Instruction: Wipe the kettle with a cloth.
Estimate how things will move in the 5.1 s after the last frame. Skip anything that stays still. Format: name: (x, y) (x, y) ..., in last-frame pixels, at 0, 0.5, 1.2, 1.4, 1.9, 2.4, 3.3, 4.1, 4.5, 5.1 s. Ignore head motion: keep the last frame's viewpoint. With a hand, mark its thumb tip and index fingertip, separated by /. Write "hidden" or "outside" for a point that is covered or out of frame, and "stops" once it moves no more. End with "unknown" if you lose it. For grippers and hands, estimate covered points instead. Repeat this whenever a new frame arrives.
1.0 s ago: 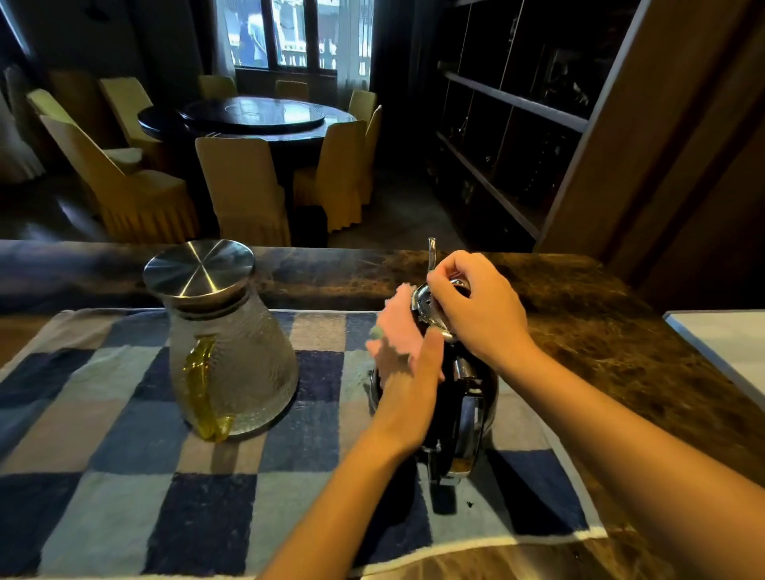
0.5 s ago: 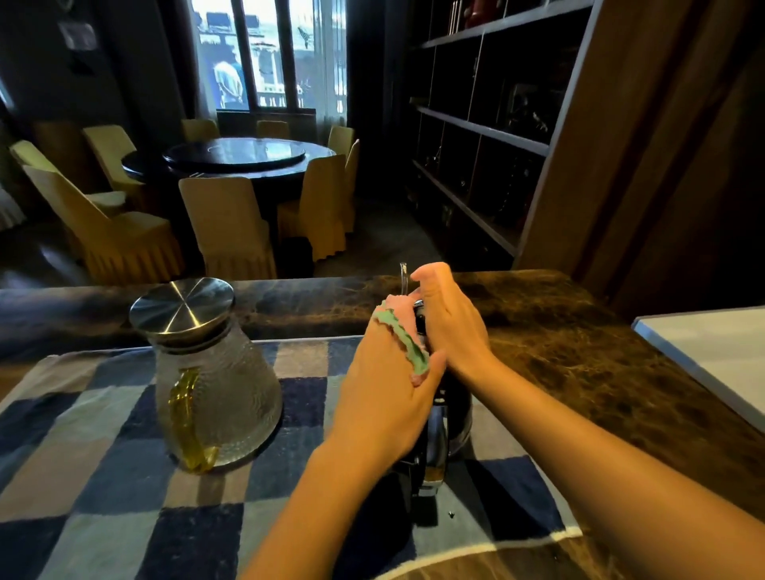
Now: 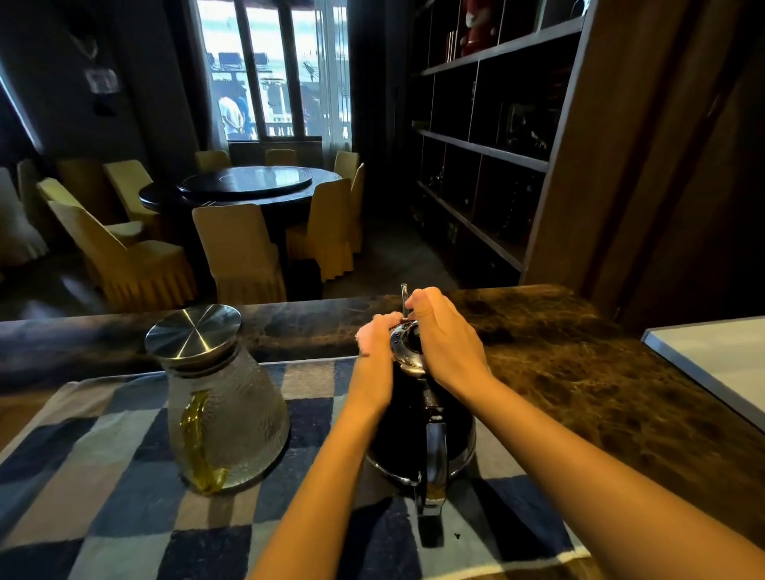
pink and green cloth: (372, 331) (359, 379) (390, 339) (399, 333) (415, 289) (387, 346) (361, 367) (427, 293) (460, 300) (475, 373)
left hand: (394, 310)/(418, 321) (358, 361)/(398, 377) (392, 309)/(417, 335) (395, 303)/(411, 324) (389, 247)/(429, 271) (392, 313)/(419, 348) (376, 340)/(402, 346) (427, 294)/(407, 291) (471, 289)/(459, 279) (466, 376)/(415, 305)
right hand: (418, 291)/(409, 310) (397, 321)/(398, 323) (397, 323)/(404, 324) (398, 324)/(407, 324) (399, 325)/(406, 323) (396, 324)/(407, 326) (393, 318)/(398, 310) (437, 310)/(433, 287) (463, 322)/(460, 315) (477, 365)/(462, 359)

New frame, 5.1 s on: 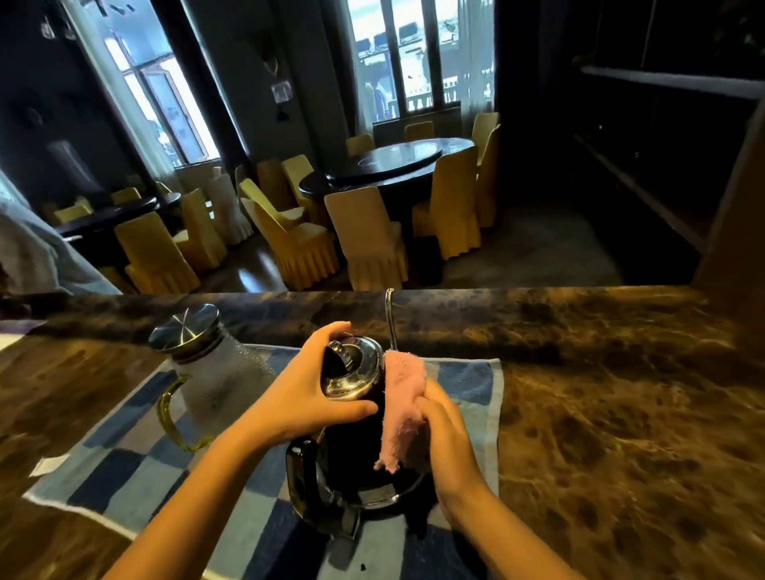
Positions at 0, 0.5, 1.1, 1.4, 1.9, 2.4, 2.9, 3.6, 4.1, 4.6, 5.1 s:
pink and green cloth: (402, 407) (396, 442) (381, 428) (380, 458) (402, 436) (395, 419) (404, 413) (385, 476) (307, 496) (399, 562) (560, 546)
left hand: (377, 410)/(355, 322) (376, 402)/(359, 330) (376, 398)/(359, 329) (376, 394)/(357, 329) (376, 392)/(358, 328) (378, 390)/(359, 328) (378, 386)/(357, 328) (377, 375)/(354, 334) (364, 368)/(354, 364) (356, 364)/(343, 334) (552, 517)/(545, 511)
right hand: (410, 397)/(388, 389) (407, 430)/(402, 428) (394, 389)/(390, 373) (409, 422)/(416, 386) (417, 402)/(410, 391) (412, 391)/(396, 373) (396, 356)/(372, 371) (420, 432)/(421, 399) (299, 491)/(311, 453) (401, 516)/(386, 499) (566, 448)/(531, 422)

